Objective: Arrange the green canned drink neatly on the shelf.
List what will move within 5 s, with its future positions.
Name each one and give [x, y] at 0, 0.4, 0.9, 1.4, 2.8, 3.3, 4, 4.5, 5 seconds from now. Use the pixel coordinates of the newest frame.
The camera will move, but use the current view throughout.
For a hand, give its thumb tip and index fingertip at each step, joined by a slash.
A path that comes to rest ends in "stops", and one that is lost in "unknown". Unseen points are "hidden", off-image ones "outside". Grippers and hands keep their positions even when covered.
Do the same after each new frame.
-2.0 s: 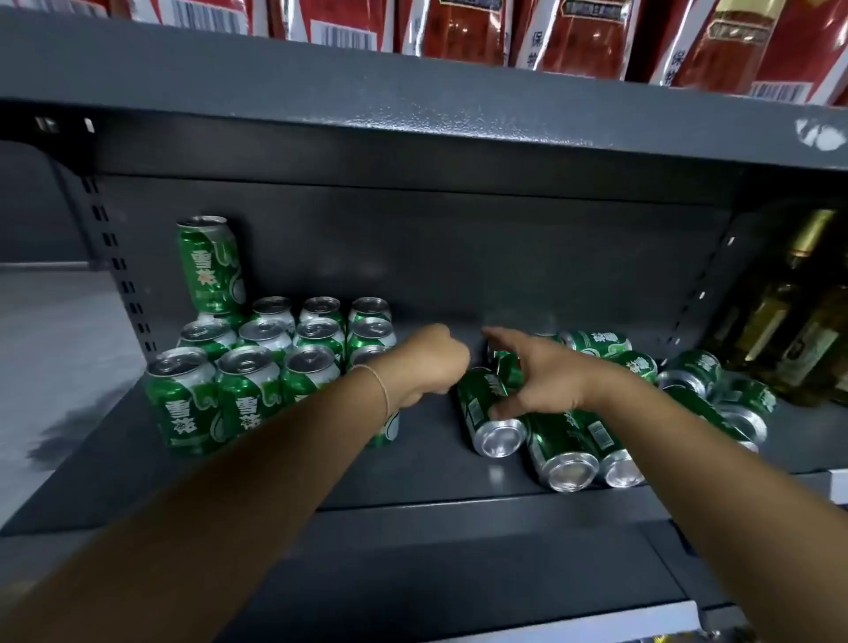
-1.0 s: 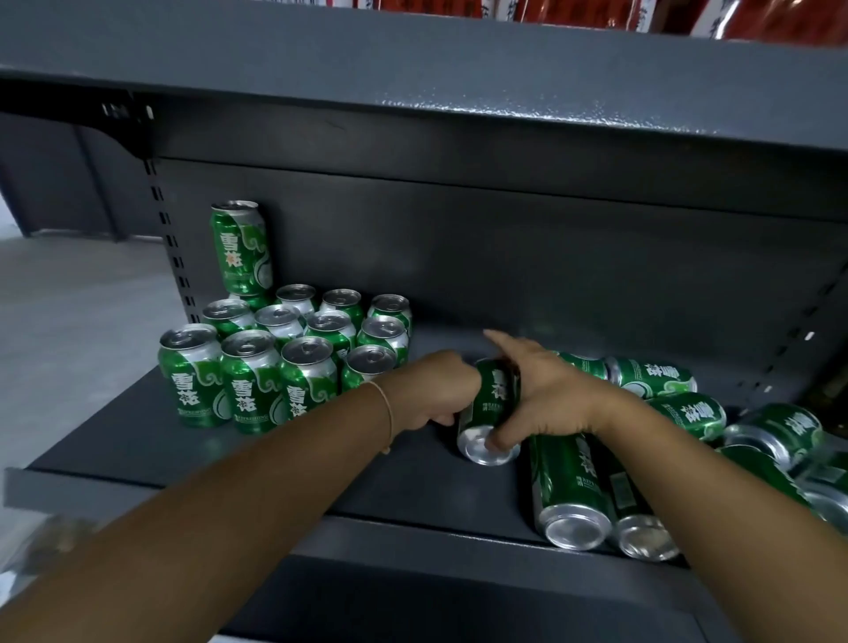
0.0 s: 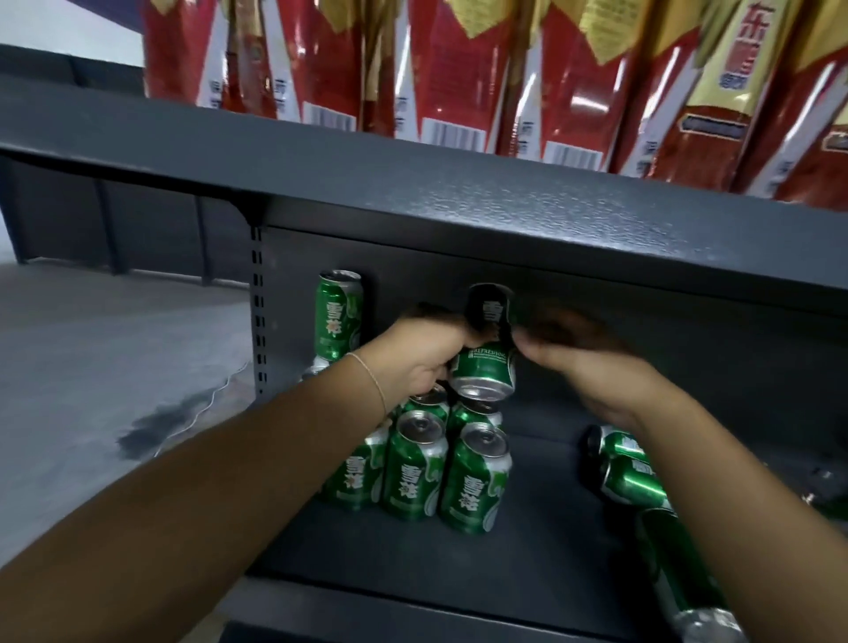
green beer can: [486, 342] [427, 320] [395, 308] [391, 321] stops
green beer can: [682, 577] [682, 577] [682, 577] [682, 577] [682, 577] [682, 577] [672, 580] [645, 479] [596, 393]
left hand: [489, 344]/[488, 339] [427, 328]/[428, 305] [367, 302]/[379, 307] [339, 326]/[360, 321] [409, 340]/[428, 333] [607, 403]/[617, 388] [611, 484]/[623, 492] [683, 484]/[664, 485] [606, 411]/[596, 384]
right hand: [510, 347]/[507, 317] [420, 357]/[447, 314] [385, 340]/[410, 315] [372, 350]/[402, 324] [487, 355]/[491, 334] [653, 423]/[655, 414] [708, 635]/[624, 487] [667, 527]/[636, 385] [617, 398]/[594, 378]

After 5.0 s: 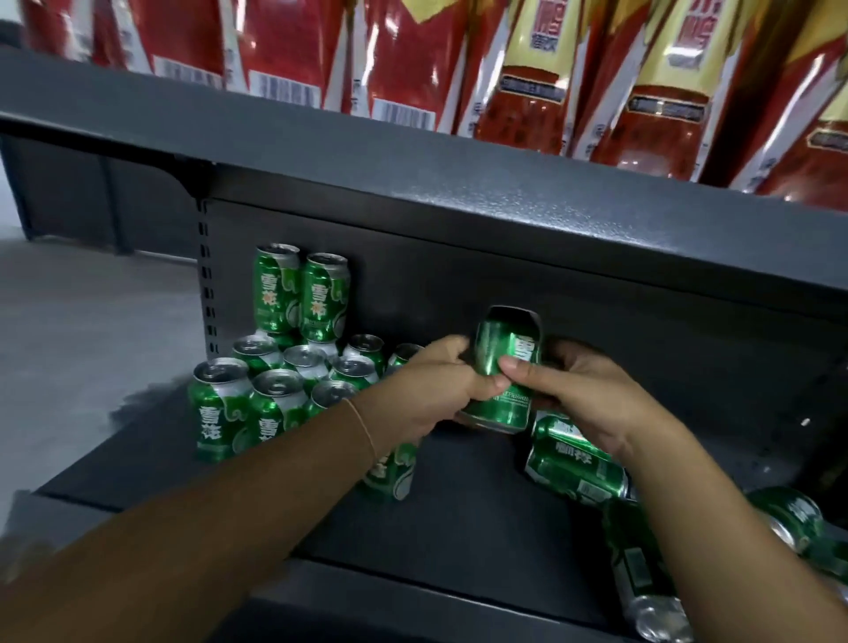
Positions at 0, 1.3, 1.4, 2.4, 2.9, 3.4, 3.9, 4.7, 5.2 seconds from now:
green beer can: [505, 369] [378, 305] [376, 306] stops
green beer can: [576, 471] [576, 471] [576, 471] [576, 471] [576, 471] [561, 464] [564, 421] [468, 345] [428, 313]
left hand: [505, 384]/[503, 359] [348, 368]/[346, 362] [348, 368]/[346, 362] [359, 354]/[358, 356] [519, 397]/[525, 388] [526, 452]/[528, 456] [552, 399]/[534, 425] [479, 321]/[473, 303] [382, 363]/[390, 366]
right hand: [503, 368]/[502, 354] [358, 306]/[397, 284] [354, 305]/[398, 282] [408, 320]/[427, 309] [561, 406]/[570, 386] [560, 496]/[565, 456] [540, 439]/[572, 387] [462, 374]/[478, 344] [398, 324]/[434, 314]

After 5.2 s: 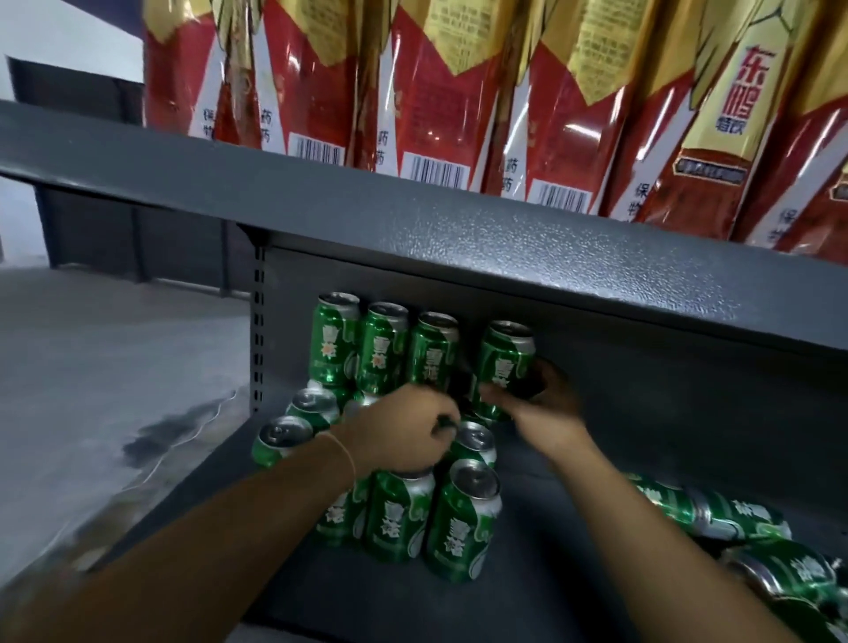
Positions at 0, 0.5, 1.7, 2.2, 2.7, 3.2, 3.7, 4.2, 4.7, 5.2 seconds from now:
green beer can: [501, 370] [480, 366] stops
green beer can: outside outside outside outside outside outside [724, 629] [658, 485] [497, 399] [359, 354]
left hand: [454, 425]/[458, 425] [462, 444]/[455, 432] [471, 422]/[471, 416] [641, 482]/[650, 465] [704, 592]/[702, 605] [761, 625]/[704, 631] [730, 599]/[703, 596] [677, 449]/[645, 460] [466, 335]/[463, 378] [292, 332]/[317, 327]
right hand: [472, 383]/[500, 367] [459, 381]/[485, 369] [496, 381]/[523, 366] [716, 473]/[709, 462] outside/[736, 576] outside/[724, 552] outside/[711, 553] [659, 538]/[651, 486] [476, 439]/[496, 392] [325, 364]/[394, 319]

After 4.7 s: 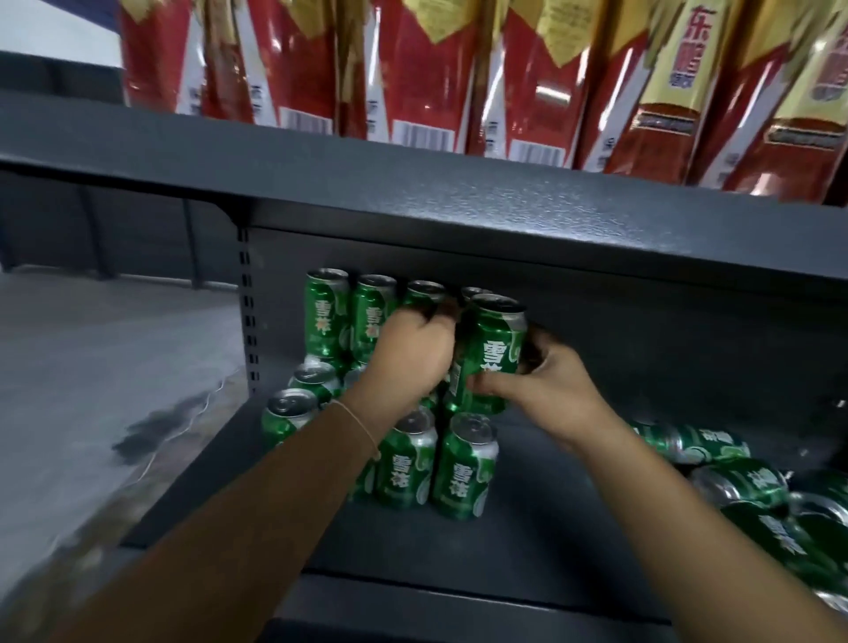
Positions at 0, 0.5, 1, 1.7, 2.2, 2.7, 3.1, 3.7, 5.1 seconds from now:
green beer can: [489, 354] [348, 324] [329, 331] [321, 335] stops
green beer can: [778, 583] [778, 583] [778, 583] [778, 583] [778, 583] [778, 583] [778, 583] [766, 570] [506, 353]
left hand: [458, 296]/[458, 337] [290, 308]/[314, 302] [274, 384]/[281, 382] [294, 394]/[301, 388] [293, 389]/[293, 400] [396, 364]/[412, 336] [596, 423]/[608, 399] [709, 506]/[712, 487] [515, 410]/[480, 335]
right hand: [474, 391]/[488, 347] [326, 335]/[387, 289] [305, 344]/[366, 305] [290, 349]/[340, 314] [286, 348]/[349, 307] [446, 340]/[459, 325] [657, 414]/[656, 400] [772, 539]/[786, 535] [489, 376]/[507, 335]

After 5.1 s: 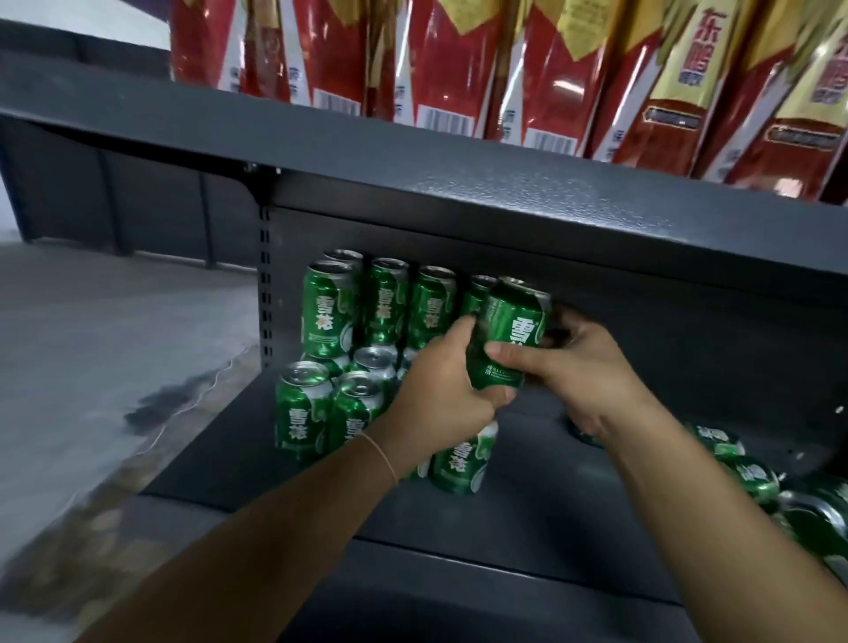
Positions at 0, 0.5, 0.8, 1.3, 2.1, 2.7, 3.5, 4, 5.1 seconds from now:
green beer can: [509, 335] [402, 313] [386, 314] [381, 317] stops
green beer can: [847, 565] [847, 565] [847, 565] [847, 565] [847, 565] [847, 565] outside [814, 565] [696, 428]
left hand: [514, 388]/[485, 318] [380, 369]/[366, 355] [362, 383]/[359, 388] [361, 384]/[360, 385] [359, 383]/[358, 384] [561, 394]/[570, 364] [761, 504]/[753, 487] [753, 520]/[752, 521] [722, 486]/[699, 436]
right hand: [491, 355]/[510, 318] [384, 315]/[448, 295] [371, 317]/[431, 302] [358, 324]/[416, 311] [368, 320]/[415, 298] [605, 372]/[611, 358] [844, 536]/[844, 534] [792, 528]/[817, 537] [697, 426]/[673, 417]

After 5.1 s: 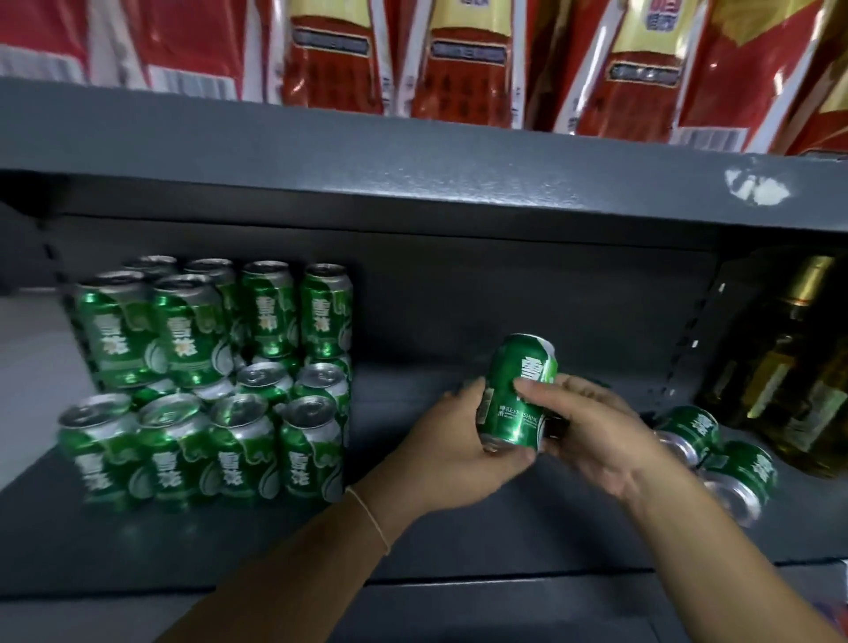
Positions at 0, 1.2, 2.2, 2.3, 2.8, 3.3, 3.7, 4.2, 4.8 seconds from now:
green beer can: [517, 394] [240, 327] [249, 330] stops
green beer can: [591, 432] [591, 432] [591, 432] [591, 432] [591, 432] [591, 432] [580, 433] [573, 430] [543, 432]
left hand: [538, 451]/[525, 401] [205, 390]/[211, 324] [215, 391]/[219, 327] [215, 391]/[218, 326] [230, 364]/[247, 306] [460, 391]/[479, 337] [540, 421]/[555, 384] [546, 430]/[556, 403] [550, 405]/[556, 416]
right hand: [519, 391]/[512, 384] [217, 341]/[293, 297] [212, 342]/[276, 310] [208, 341]/[277, 309] [311, 312]/[323, 305] [533, 348]/[547, 338] [569, 416]/[605, 394] [560, 430]/[606, 389] [550, 477]/[560, 348]

